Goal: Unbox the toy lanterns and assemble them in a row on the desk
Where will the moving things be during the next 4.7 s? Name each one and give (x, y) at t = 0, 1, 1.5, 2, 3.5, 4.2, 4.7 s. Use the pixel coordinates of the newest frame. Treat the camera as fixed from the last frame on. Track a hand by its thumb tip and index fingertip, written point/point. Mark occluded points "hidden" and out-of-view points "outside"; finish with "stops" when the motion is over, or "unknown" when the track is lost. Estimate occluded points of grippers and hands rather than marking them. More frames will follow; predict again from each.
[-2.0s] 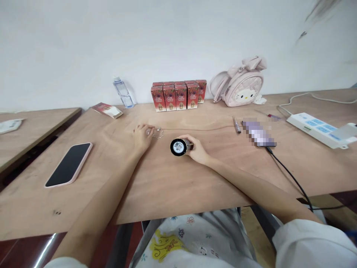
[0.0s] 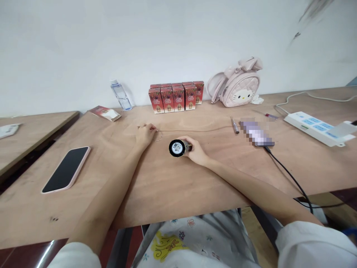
left hand: (156, 129)/(156, 130) (166, 135)/(167, 136) (178, 150)/(180, 150) (178, 150)/(180, 149) (176, 148)/(179, 147) (175, 149)/(181, 147) (169, 150)/(181, 147)

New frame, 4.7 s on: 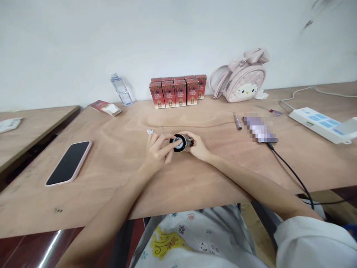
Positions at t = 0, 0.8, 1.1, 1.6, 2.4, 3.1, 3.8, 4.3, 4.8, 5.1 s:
black and gold toy lantern: (182, 142) (183, 134) (182, 135) (181, 135) (180, 140) stops
white battery cover: (150, 132) (150, 132) (150, 134) (147, 133) (160, 131) (172, 139) (173, 140) stops
left hand: (170, 146)/(182, 143) (150, 134)/(151, 127) (152, 135)/(153, 132) (155, 130)/(155, 129) (165, 133)/(164, 129) (176, 143)/(170, 144) (176, 144)/(170, 147) (176, 144)/(169, 148) (177, 145)/(171, 148) (179, 144)/(170, 138)
right hand: (180, 149)/(177, 137) (179, 146)/(184, 132) (179, 147)/(184, 133) (179, 148)/(184, 134) (179, 150)/(182, 137) stops

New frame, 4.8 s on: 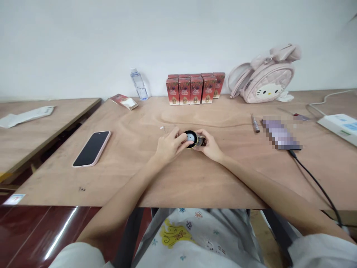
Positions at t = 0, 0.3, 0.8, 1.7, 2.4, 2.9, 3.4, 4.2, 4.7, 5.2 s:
black and gold toy lantern: (194, 139) (192, 140) (193, 143) (193, 138) (191, 139) (189, 133) (189, 133) (198, 129) stops
white battery cover: (190, 138) (189, 138) (192, 142) (190, 137) (187, 138) hidden hidden (199, 116) (198, 118) (197, 119)
left hand: (191, 141)/(184, 144) (193, 141)/(184, 134) (197, 144)/(189, 141) (182, 138)/(184, 131) (191, 147)/(185, 136) (183, 133)/(177, 133) (183, 134)/(175, 134) (162, 130)/(162, 126) (162, 130)/(161, 131) (163, 131)/(162, 132)
right hand: (192, 148)/(193, 137) (192, 148)/(193, 137) (193, 148)/(193, 139) (192, 147)/(195, 135) (191, 147)/(194, 134) (194, 138)/(201, 127) (194, 138)/(200, 127) (194, 139)/(196, 127) (193, 141)/(195, 128) (192, 142)/(195, 129)

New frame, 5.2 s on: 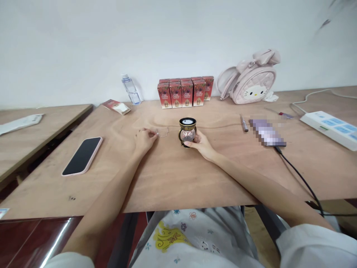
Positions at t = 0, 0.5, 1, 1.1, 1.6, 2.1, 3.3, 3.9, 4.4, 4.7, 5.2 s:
black and gold toy lantern: (187, 132) (187, 132) (186, 132) (186, 133) (185, 133) (185, 133) (181, 137) (180, 139) stops
white battery cover: (188, 121) (187, 122) (186, 123) (186, 123) (185, 124) (185, 124) (179, 132) (176, 137) stops
left hand: (156, 134)/(155, 135) (156, 135)/(156, 134) (158, 135)/(156, 134) (158, 135)/(156, 134) (158, 135)/(156, 135) (158, 136)/(156, 137) (157, 125)/(156, 127) (166, 134)/(174, 130) (172, 140)/(174, 140) (171, 139)/(176, 139) (173, 140)/(171, 140)
right hand: (184, 144)/(186, 131) (184, 144)/(186, 131) (184, 145)/(185, 132) (184, 145)/(185, 132) (183, 147)/(185, 132) (183, 146)/(185, 132) (181, 151)/(182, 134) stops

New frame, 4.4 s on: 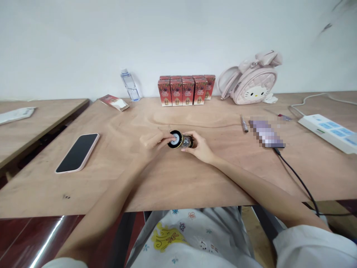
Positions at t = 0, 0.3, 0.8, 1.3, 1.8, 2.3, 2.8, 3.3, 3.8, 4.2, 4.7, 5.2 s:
black and gold toy lantern: (181, 140) (182, 139) (182, 140) (182, 140) (182, 140) (182, 140) (183, 139) (183, 139) (183, 139) (183, 137) (187, 133) (199, 128)
white battery cover: (175, 139) (176, 138) (175, 138) (175, 139) (175, 139) (175, 139) (176, 138) (176, 137) (176, 137) (176, 132) hidden hidden
left hand: (173, 139)/(174, 139) (172, 138)/(177, 138) (174, 139)/(172, 139) (171, 137)/(176, 138) (173, 137)/(175, 138) (173, 136)/(175, 138) (173, 139)/(176, 137) (173, 138)/(176, 137) (173, 138)/(177, 137) (169, 136)/(179, 133) (168, 137)/(174, 132) (184, 151)/(190, 145)
right hand: (181, 150)/(182, 136) (181, 150)/(183, 136) (181, 150)/(183, 136) (181, 150)/(183, 136) (181, 150)/(183, 136) (181, 150)/(183, 136) (181, 150)/(183, 136) (181, 150)/(183, 136) (181, 150)/(183, 136) (181, 149)/(185, 135) (187, 141)/(194, 129) (193, 134)/(200, 120)

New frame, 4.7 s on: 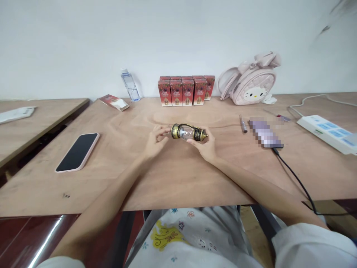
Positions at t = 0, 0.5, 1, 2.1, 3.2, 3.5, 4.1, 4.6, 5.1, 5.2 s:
black and gold toy lantern: (187, 132) (198, 128) (191, 132) (190, 133) (190, 133) (190, 133) (190, 133) (189, 133) (186, 133) (182, 137)
thin wire lantern handle: hidden (164, 131) (166, 132) (169, 136) (167, 141) (165, 142) (163, 144) (165, 140) stops
left hand: (168, 136)/(174, 132) (183, 151)/(190, 145) (166, 138)/(165, 137) (164, 139)/(163, 139) (161, 147)/(161, 147) (156, 148)/(157, 149) (157, 150)/(156, 152) (162, 147)/(162, 148) (170, 133)/(165, 139) (167, 127)/(162, 136)
right hand: (187, 141)/(194, 129) (192, 134)/(200, 120) (185, 139)/(190, 126) (184, 142)/(189, 127) (184, 142)/(188, 127) (184, 142)/(189, 126) (184, 143)/(188, 127) (184, 143)/(188, 127) (183, 143)/(186, 128) (181, 148)/(181, 131)

